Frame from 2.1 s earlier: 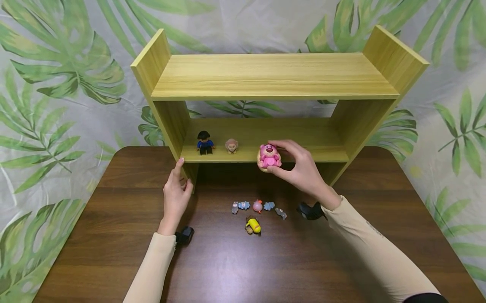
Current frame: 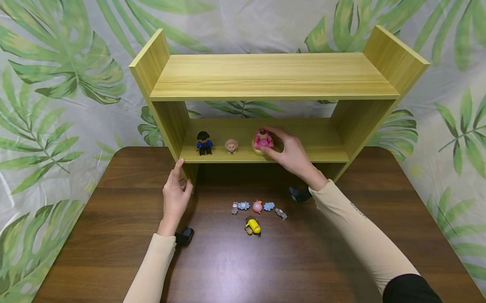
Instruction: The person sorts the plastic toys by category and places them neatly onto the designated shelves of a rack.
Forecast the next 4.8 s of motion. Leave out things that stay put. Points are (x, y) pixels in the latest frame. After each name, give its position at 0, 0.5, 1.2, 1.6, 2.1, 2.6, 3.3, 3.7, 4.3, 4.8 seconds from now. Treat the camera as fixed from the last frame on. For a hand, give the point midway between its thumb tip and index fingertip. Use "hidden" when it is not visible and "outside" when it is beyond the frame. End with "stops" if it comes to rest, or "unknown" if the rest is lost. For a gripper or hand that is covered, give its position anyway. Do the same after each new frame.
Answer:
right hand: (265, 138) (266, 138) (277, 143) (283, 150) (283, 161) (277, 177) (267, 195) (263, 202) (260, 203) (259, 204)

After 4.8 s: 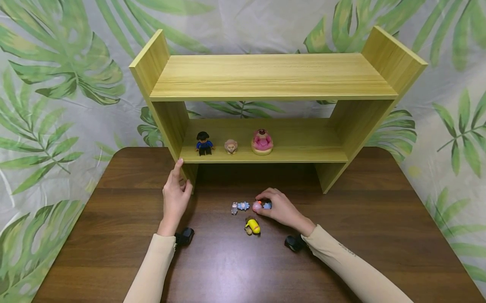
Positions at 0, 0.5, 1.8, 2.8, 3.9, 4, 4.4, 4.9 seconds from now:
small pink and orange figurine: (257, 206) (258, 205) (266, 197) (275, 184) (284, 172) (286, 170) (291, 164) (295, 157)
right hand: (259, 204) (259, 203) (266, 196) (276, 185) (286, 172) (287, 170) (292, 164) (296, 156)

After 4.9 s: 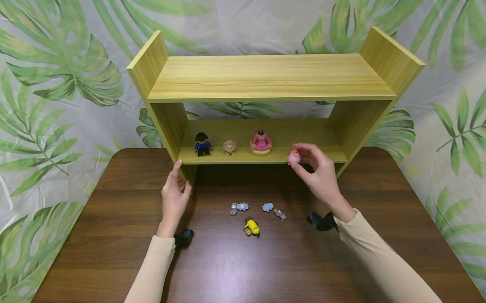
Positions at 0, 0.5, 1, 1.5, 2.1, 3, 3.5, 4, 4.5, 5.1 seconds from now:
right hand: (295, 156) (295, 148) (294, 146) (294, 146) (302, 148) (307, 167) (296, 182) (288, 197) (283, 205) (280, 208)

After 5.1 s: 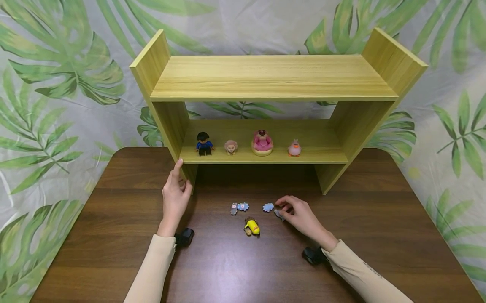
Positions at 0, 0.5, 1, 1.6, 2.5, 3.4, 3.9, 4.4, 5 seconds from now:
small gray animal figurine: (279, 215) (277, 215) (280, 213) (282, 208) (291, 194) (304, 179) (314, 169) (320, 160) (323, 154)
right hand: (281, 208) (278, 212) (280, 211) (283, 206) (291, 192) (306, 178) (315, 168) (322, 159) (325, 152)

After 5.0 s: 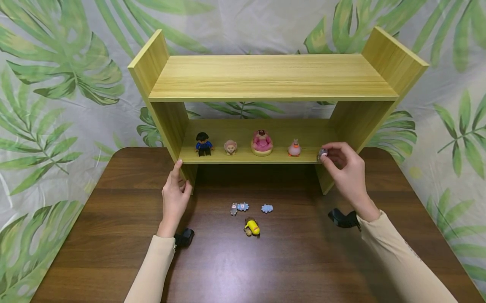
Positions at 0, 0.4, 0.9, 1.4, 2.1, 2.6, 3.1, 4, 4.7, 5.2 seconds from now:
right hand: (325, 152) (324, 148) (323, 147) (323, 148) (329, 147) (333, 149) (324, 160) (290, 191) (269, 215) (257, 227)

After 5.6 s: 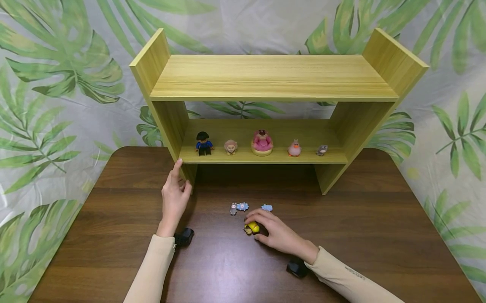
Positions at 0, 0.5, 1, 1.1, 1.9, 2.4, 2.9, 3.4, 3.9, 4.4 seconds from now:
yellow minion figurine: (253, 228) (254, 225) (256, 223) (255, 223) (254, 223) (253, 222) (254, 221) (254, 216) (254, 199) (255, 184)
right hand: (253, 228) (254, 224) (254, 220) (253, 220) (252, 223) (253, 222) (253, 221) (255, 213) (255, 196) (257, 181)

